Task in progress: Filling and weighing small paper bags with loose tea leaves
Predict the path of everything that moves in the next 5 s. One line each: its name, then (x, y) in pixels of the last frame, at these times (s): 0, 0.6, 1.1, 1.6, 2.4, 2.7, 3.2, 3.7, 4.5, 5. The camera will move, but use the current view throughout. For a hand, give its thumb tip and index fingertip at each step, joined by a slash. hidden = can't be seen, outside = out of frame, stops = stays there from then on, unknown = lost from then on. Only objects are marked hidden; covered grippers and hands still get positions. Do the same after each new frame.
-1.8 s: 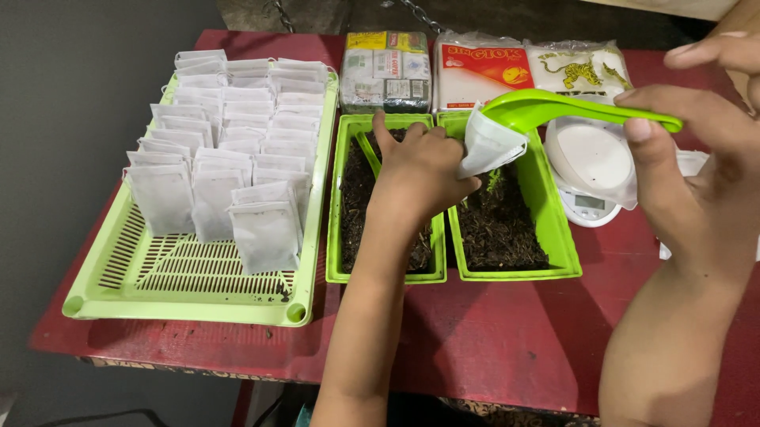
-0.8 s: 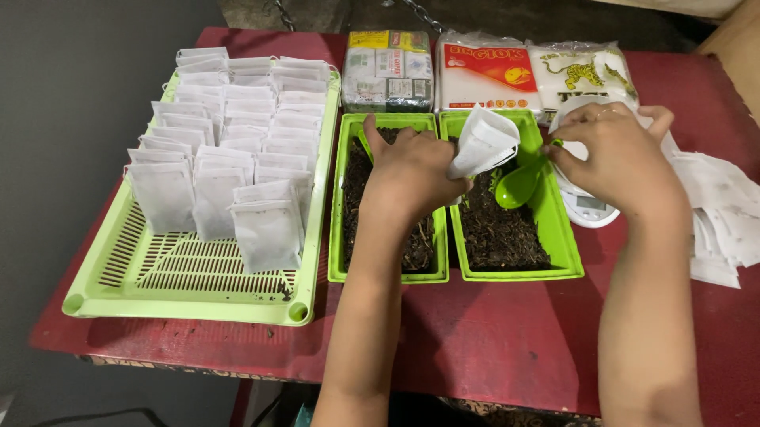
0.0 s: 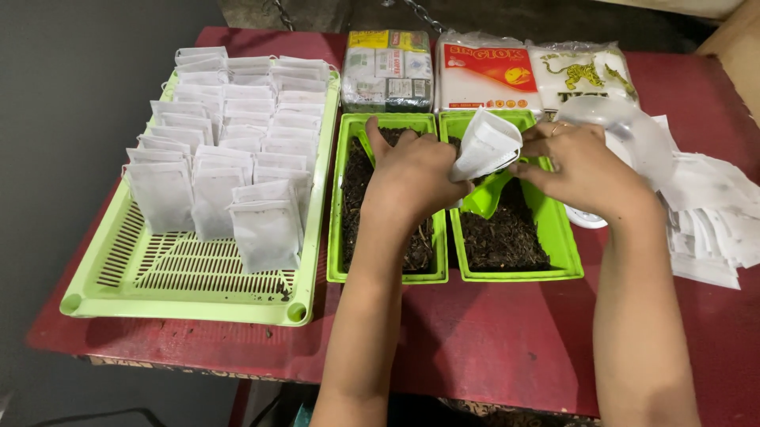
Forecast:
green plastic spoon: (499, 184) (529, 164) (603, 111) (601, 84) (507, 192) (514, 202) stops
white drawstring tea bag: (486, 146) (484, 145) (483, 149) (487, 145) (484, 143) (490, 141) (515, 124) (527, 134) (548, 114) (544, 113)
left hand: (471, 190)/(443, 178) (470, 189)/(440, 184) (452, 184)/(441, 180) (468, 184)/(446, 178) (463, 185)/(440, 180) (471, 182)/(447, 177) (513, 195)/(469, 128) (513, 197)/(487, 155) (518, 183)/(502, 141) (508, 171)/(492, 140)
right hand: (513, 171)/(516, 162) (563, 134)/(557, 130) (692, 77)/(675, 88) (693, 83)/(671, 86) (542, 174)/(563, 185) (531, 164)/(545, 156) (535, 130)/(544, 122) (559, 138)/(564, 127) (547, 135)/(549, 131) (553, 131)/(566, 113)

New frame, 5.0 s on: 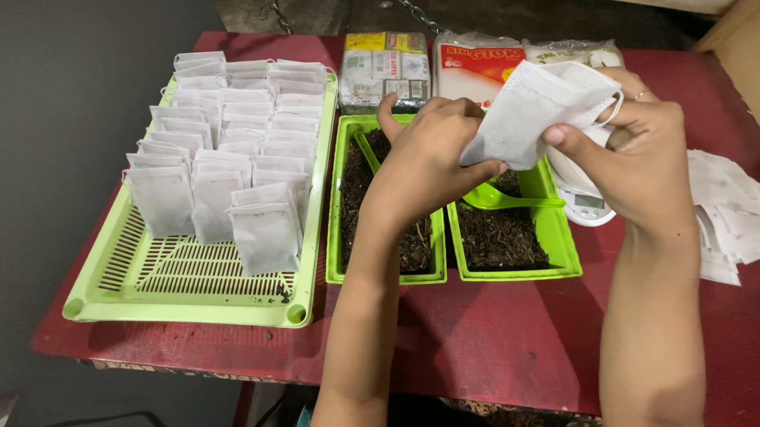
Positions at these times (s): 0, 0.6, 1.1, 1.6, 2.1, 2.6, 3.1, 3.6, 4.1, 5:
white drawstring tea bag: (537, 113) (542, 110) (553, 84) (551, 93) (549, 105) (551, 123) (557, 131) (546, 99) (545, 96) (536, 102)
left hand: (503, 171)/(486, 140) (506, 169)/(475, 155) (497, 142)/(478, 142) (500, 148)/(483, 137) (523, 154)/(497, 141) (511, 184)/(482, 161) (519, 184)/(497, 165) (506, 124)/(495, 132) (514, 141)/(475, 151) (506, 126)/(486, 145)
right hand: (546, 130)/(559, 112) (542, 131)/(538, 133) (521, 148)/(524, 141) (517, 148)/(515, 128) (515, 154)/(523, 132) (538, 148)/(530, 98) (521, 158)/(530, 102) (525, 136)/(523, 118) (538, 120)/(536, 112) (522, 129)/(520, 115)

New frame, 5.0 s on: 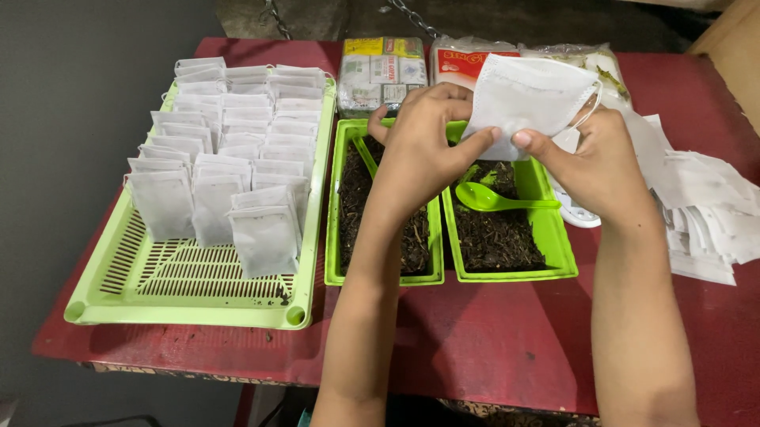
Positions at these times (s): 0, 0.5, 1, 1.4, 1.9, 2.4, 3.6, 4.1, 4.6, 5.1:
white drawstring tea bag: (528, 106) (531, 114) (515, 118) (510, 115) (605, 100) (650, 100) (604, 115) (604, 115) (605, 113) (618, 114)
left hand: (500, 129)/(481, 147) (510, 130)/(499, 127) (484, 125)/(471, 127) (476, 114)/(469, 121) (569, 91)/(571, 97) (609, 90)/(616, 101) (575, 97)/(558, 76) (586, 93)/(569, 86) (597, 96)/(579, 100) (599, 103)/(598, 102)
right hand: (516, 132)/(514, 118) (520, 134)/(523, 121) (527, 120)/(535, 111) (536, 113)/(531, 112) (634, 105)/(632, 104) (671, 103)/(672, 102) (674, 129)/(671, 122) (653, 126)/(655, 112) (629, 111)/(635, 107) (643, 116)/(650, 112)

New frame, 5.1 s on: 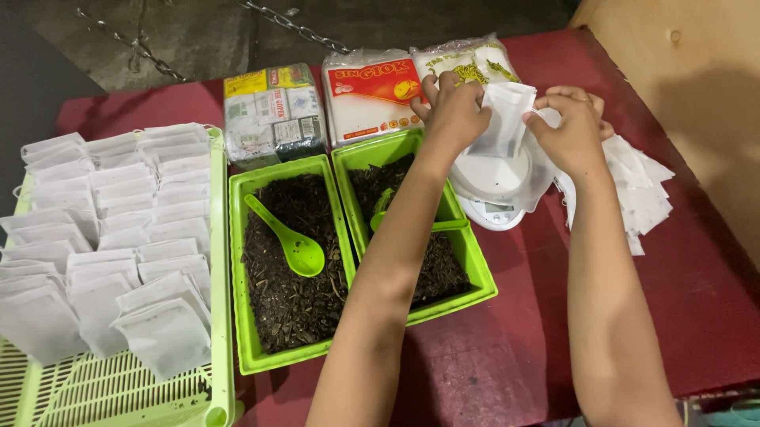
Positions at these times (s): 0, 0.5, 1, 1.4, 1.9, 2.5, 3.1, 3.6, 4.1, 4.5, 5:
white drawstring tea bag: (502, 119) (499, 121) (437, 110) (302, 117) (69, 248) (70, 352) (104, 334) stops
left hand: (482, 111)/(481, 110) (468, 113)/(466, 113) (398, 105)/(398, 94) (262, 113)/(256, 112) outside/(2, 239) (27, 349)/(21, 354) (5, 339)/(20, 304) (221, 206)/(226, 201) (451, 140)/(456, 143) (552, 141)/(562, 143) (615, 184)/(593, 169)
right hand: (525, 117)/(530, 111) (526, 120)/(534, 117) (466, 102)/(469, 97) (333, 111)/(334, 102) (105, 238)/(111, 227) (86, 356)/(88, 348) (97, 315)/(98, 317) (251, 230)/(247, 230) (476, 135)/(473, 137) (603, 134)/(595, 133) (619, 165)/(619, 159)

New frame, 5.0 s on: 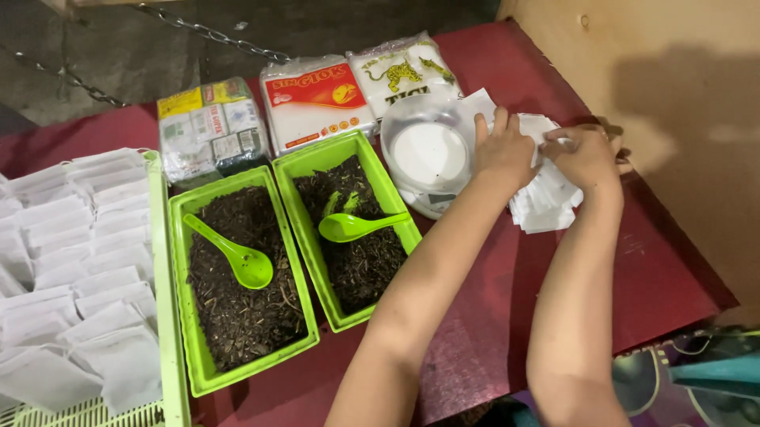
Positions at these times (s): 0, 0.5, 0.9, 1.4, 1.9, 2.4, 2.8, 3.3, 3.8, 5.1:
white drawstring tea bag: (537, 136) (537, 135) (500, 96) (347, 112) (287, 203) (276, 229) (269, 228) (259, 252) (252, 249) (253, 269)
left hand: (541, 164)/(522, 151) (522, 153)/(525, 150) (517, 80)/(521, 125) (340, 111)/(329, 108) (279, 208)/(277, 186) (231, 240)/(181, 215) (254, 254)/(236, 248) (215, 253)/(213, 240) (201, 246)/(190, 256) (235, 258)/(204, 252)
right hand: (544, 145)/(545, 139) (547, 143)/(548, 135) (520, 115)/(520, 106) (363, 132)/(353, 103) (279, 188)/(273, 186) (269, 223)/(287, 215) (258, 242)/(279, 234) (264, 251)/(249, 223) (272, 225)/(272, 234) (264, 241)/(262, 233)

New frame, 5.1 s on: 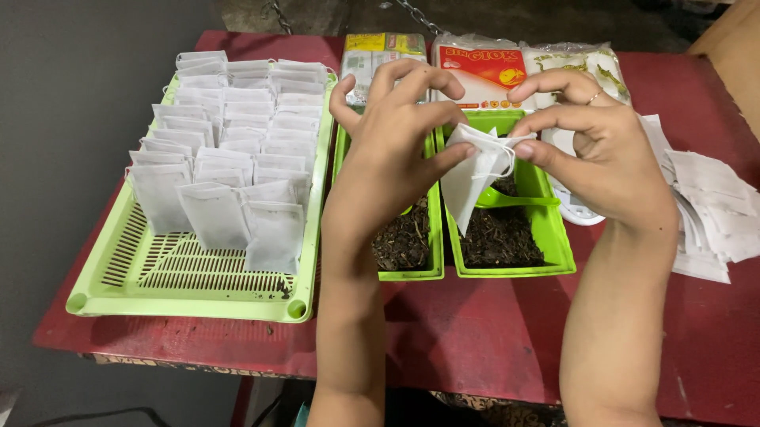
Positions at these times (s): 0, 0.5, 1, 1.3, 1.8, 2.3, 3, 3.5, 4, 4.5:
green plastic spoon: (506, 199) (506, 199) (506, 199) (506, 199) (506, 199) (506, 199) (506, 199) (503, 199) (509, 174) (495, 171)
white drawstring tea bag: (475, 172) (481, 168) (481, 161) (483, 164) (507, 141) (497, 137) (468, 135) (453, 140) (460, 140) (463, 142)
left hand: (473, 154)/(462, 136) (504, 142)/(479, 129) (493, 137)/(489, 134) (502, 140)/(494, 134) (462, 187)/(448, 169) (488, 168)/(483, 140) (447, 158)/(441, 141) (421, 158)/(419, 158) (426, 155)/(425, 164) (433, 155)/(429, 168)
right hand: (511, 145)/(512, 138) (506, 133)/(507, 130) (496, 146)/(499, 125) (499, 136)/(506, 129) (536, 119)/(548, 93) (520, 126)/(523, 103) (505, 143)/(508, 130) (523, 215)/(522, 202) (536, 165)/(541, 163) (527, 157)/(523, 150)

